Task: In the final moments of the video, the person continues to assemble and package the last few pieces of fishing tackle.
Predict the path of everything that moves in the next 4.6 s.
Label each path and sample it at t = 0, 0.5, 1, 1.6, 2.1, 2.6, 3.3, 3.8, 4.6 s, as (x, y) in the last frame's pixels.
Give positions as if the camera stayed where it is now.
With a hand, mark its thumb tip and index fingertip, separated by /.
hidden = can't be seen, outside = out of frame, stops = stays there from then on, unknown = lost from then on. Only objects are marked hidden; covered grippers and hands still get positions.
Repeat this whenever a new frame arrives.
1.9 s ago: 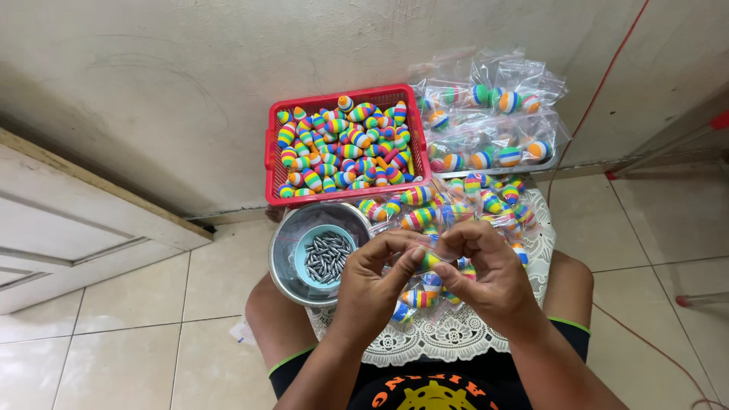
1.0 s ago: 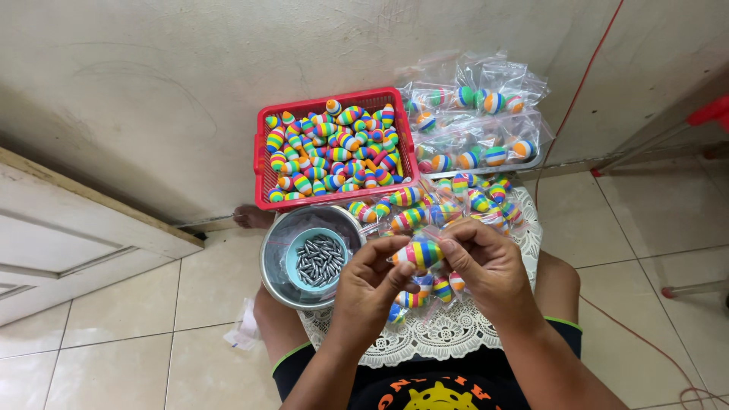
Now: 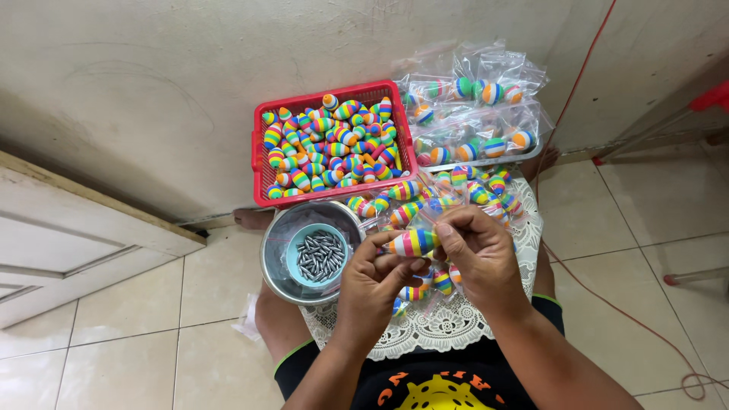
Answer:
rainbow striped float in a clear bag: (415, 243) (418, 248) (409, 244) (402, 249) (417, 257) (419, 263) (414, 262) (402, 255) (410, 298)
left hand: (416, 262)/(406, 237) (413, 240)/(413, 239) (398, 228)/(401, 230) (394, 230)/(397, 232) (418, 246)/(416, 248) (420, 249)/(416, 251) (412, 249)/(412, 255) (391, 239)/(393, 245) (405, 298)/(405, 299)
right hand: (442, 228)/(441, 237) (430, 242)/(427, 248) (425, 239)/(422, 239) (427, 248)/(423, 251) (423, 251)/(426, 251) (421, 254)/(425, 256) (419, 256)/(422, 261) (416, 263)/(416, 265) (409, 320)/(410, 314)

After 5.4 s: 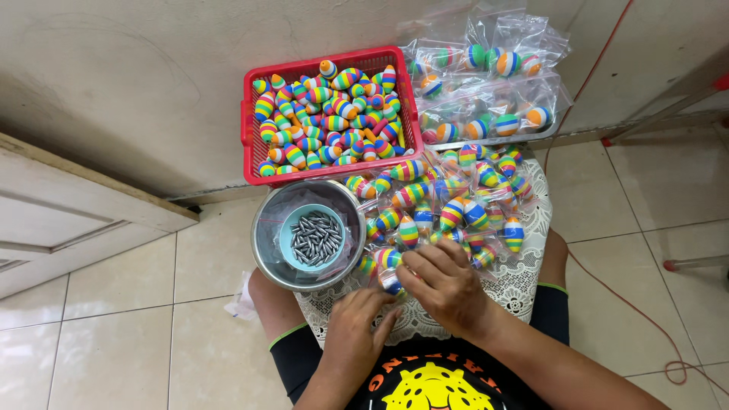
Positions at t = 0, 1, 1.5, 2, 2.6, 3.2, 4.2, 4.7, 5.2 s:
small clear zip bag: hidden hidden hidden hidden hidden (273, 228) (390, 269) (416, 282) (425, 266)
left hand: (400, 311)/(395, 301) (394, 316)/(385, 317) (406, 319)/(397, 324) (337, 238)/(334, 237) (270, 251)/(264, 235) (263, 227)/(259, 227) (400, 283)/(388, 257) (408, 299)/(404, 301) (398, 292)/(392, 291)
right hand: (404, 267)/(399, 269) (408, 284)/(400, 279) (410, 304)/(410, 291) (417, 286)/(433, 290) (460, 238)/(461, 244) (448, 253)/(450, 256) (404, 263)/(407, 271) (432, 274)/(432, 270) (454, 260)/(450, 259)

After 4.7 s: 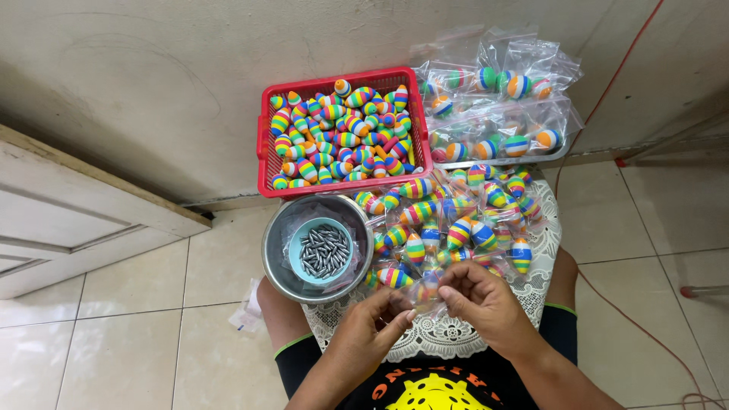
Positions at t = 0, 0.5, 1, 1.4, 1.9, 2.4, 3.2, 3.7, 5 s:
small clear zip bag: (424, 298) (434, 282) (428, 282) (425, 280) (416, 282) (413, 302) (433, 294) (417, 279) (402, 295)
left hand: (416, 315)/(412, 316) (406, 307)/(400, 306) (447, 307)/(434, 252) (441, 294)/(434, 263) (430, 289)/(422, 257) (423, 316)/(417, 287) (434, 304)/(426, 309) (421, 296)/(406, 256) (417, 300)/(405, 267)
right hand: (441, 291)/(441, 286) (463, 278)/(459, 277) (434, 269)/(453, 295) (439, 265)/(442, 294) (423, 285)/(422, 275) (417, 313)/(416, 304) (449, 298)/(443, 309) (438, 292)/(430, 284) (415, 317)/(412, 308)

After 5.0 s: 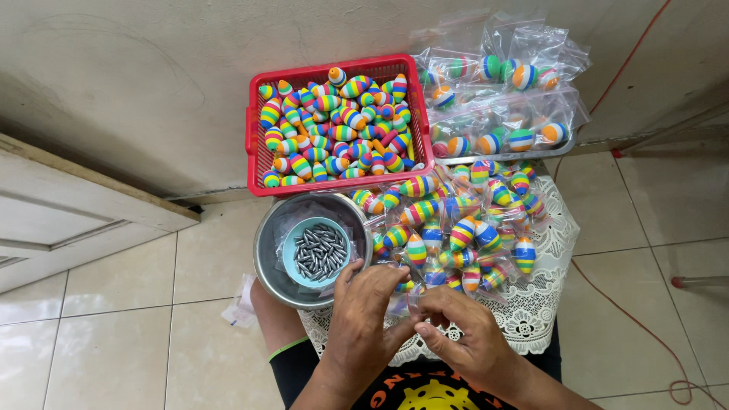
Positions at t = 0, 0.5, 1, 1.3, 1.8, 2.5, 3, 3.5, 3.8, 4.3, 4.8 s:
small clear zip bag: (404, 302) (379, 293) (369, 297) (365, 298) (371, 252) (409, 270) (412, 274) (414, 271) (408, 275) (411, 281) (417, 286)
rainbow striped foam float: (301, 166) (301, 166) (328, 172) (349, 177) (396, 188) (421, 269) (411, 281) (406, 271) (397, 274) (398, 286) (415, 294)
left hand: (419, 307)/(407, 273) (400, 303)/(383, 266) (387, 303)/(381, 266) (385, 301)/(376, 268) (391, 266)/(366, 220) (429, 280)/(414, 232) (432, 282)/(418, 238) (425, 287)/(416, 245) (424, 286)/(413, 258) (404, 286)/(406, 278) (403, 279)/(416, 277)
right hand: (418, 326)/(414, 315) (405, 290)/(397, 263) (294, 174)/(302, 147) (287, 163)/(295, 148) (399, 198)/(414, 177) (416, 284)/(429, 255) (419, 285)/(421, 282) (440, 285)/(426, 287) (433, 288)/(426, 284) (437, 294)/(433, 291) (437, 295)/(433, 286)

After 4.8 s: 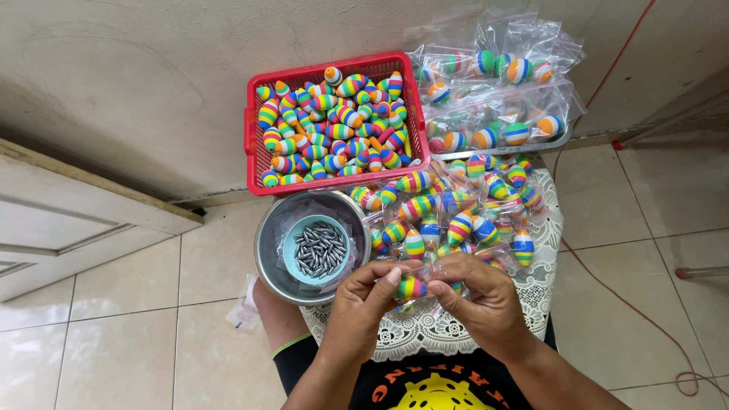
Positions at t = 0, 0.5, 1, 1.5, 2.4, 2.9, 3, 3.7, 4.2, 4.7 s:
small clear zip bag: (412, 280) (422, 284) (418, 287) (417, 285) (422, 290) (423, 292) (423, 294) (407, 292) (424, 304) (437, 227)
rainbow striped foam float: (409, 287) (423, 293) (417, 295) (414, 294) (422, 298) (423, 300) (422, 302) (404, 298) (424, 309) (433, 230)
left hand: (398, 273)/(411, 271) (428, 279)/(430, 260) (415, 265)/(418, 270) (417, 268)/(419, 271) (423, 276)/(424, 279) (422, 277)/(423, 281) (422, 278)/(422, 280) (394, 280)/(396, 284) (421, 297)/(422, 297) (411, 289)/(406, 273)
right hand: (432, 288)/(428, 279) (430, 286)/(427, 290) (430, 290)/(433, 293) (423, 283)/(421, 282) (425, 281)/(424, 281) (425, 282)/(428, 289) (424, 283)/(426, 288) (422, 301)/(428, 310) (433, 303)/(427, 306) (442, 212)/(445, 217)

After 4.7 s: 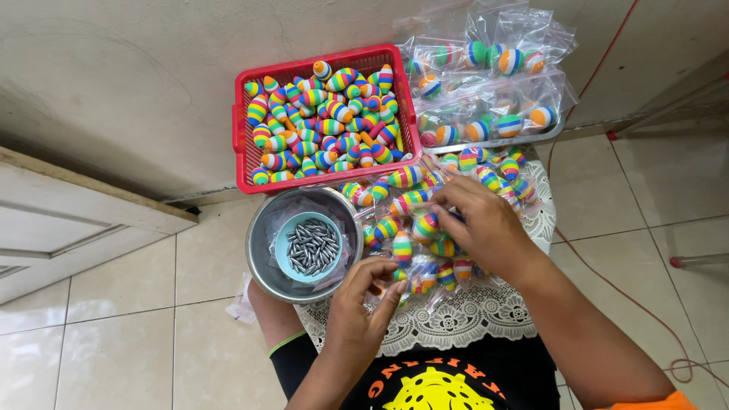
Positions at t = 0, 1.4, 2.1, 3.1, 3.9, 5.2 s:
small clear zip bag: (428, 222) (408, 222) (407, 229) stops
rainbow striped foam float: (425, 225) (405, 225) stops
small clear zip bag: hidden hidden hidden (269, 227) (352, 262) (418, 279)
left hand: (403, 284)/(398, 268) (420, 293)/(417, 276) (393, 292)/(387, 276) (261, 216)/(255, 217) (337, 263)/(334, 263) (440, 291)/(426, 245)
right hand: (434, 207)/(437, 211) (408, 240)/(410, 232) (409, 324)/(413, 314) (404, 343)/(406, 337) (432, 308)/(422, 302) (423, 270)/(433, 285)

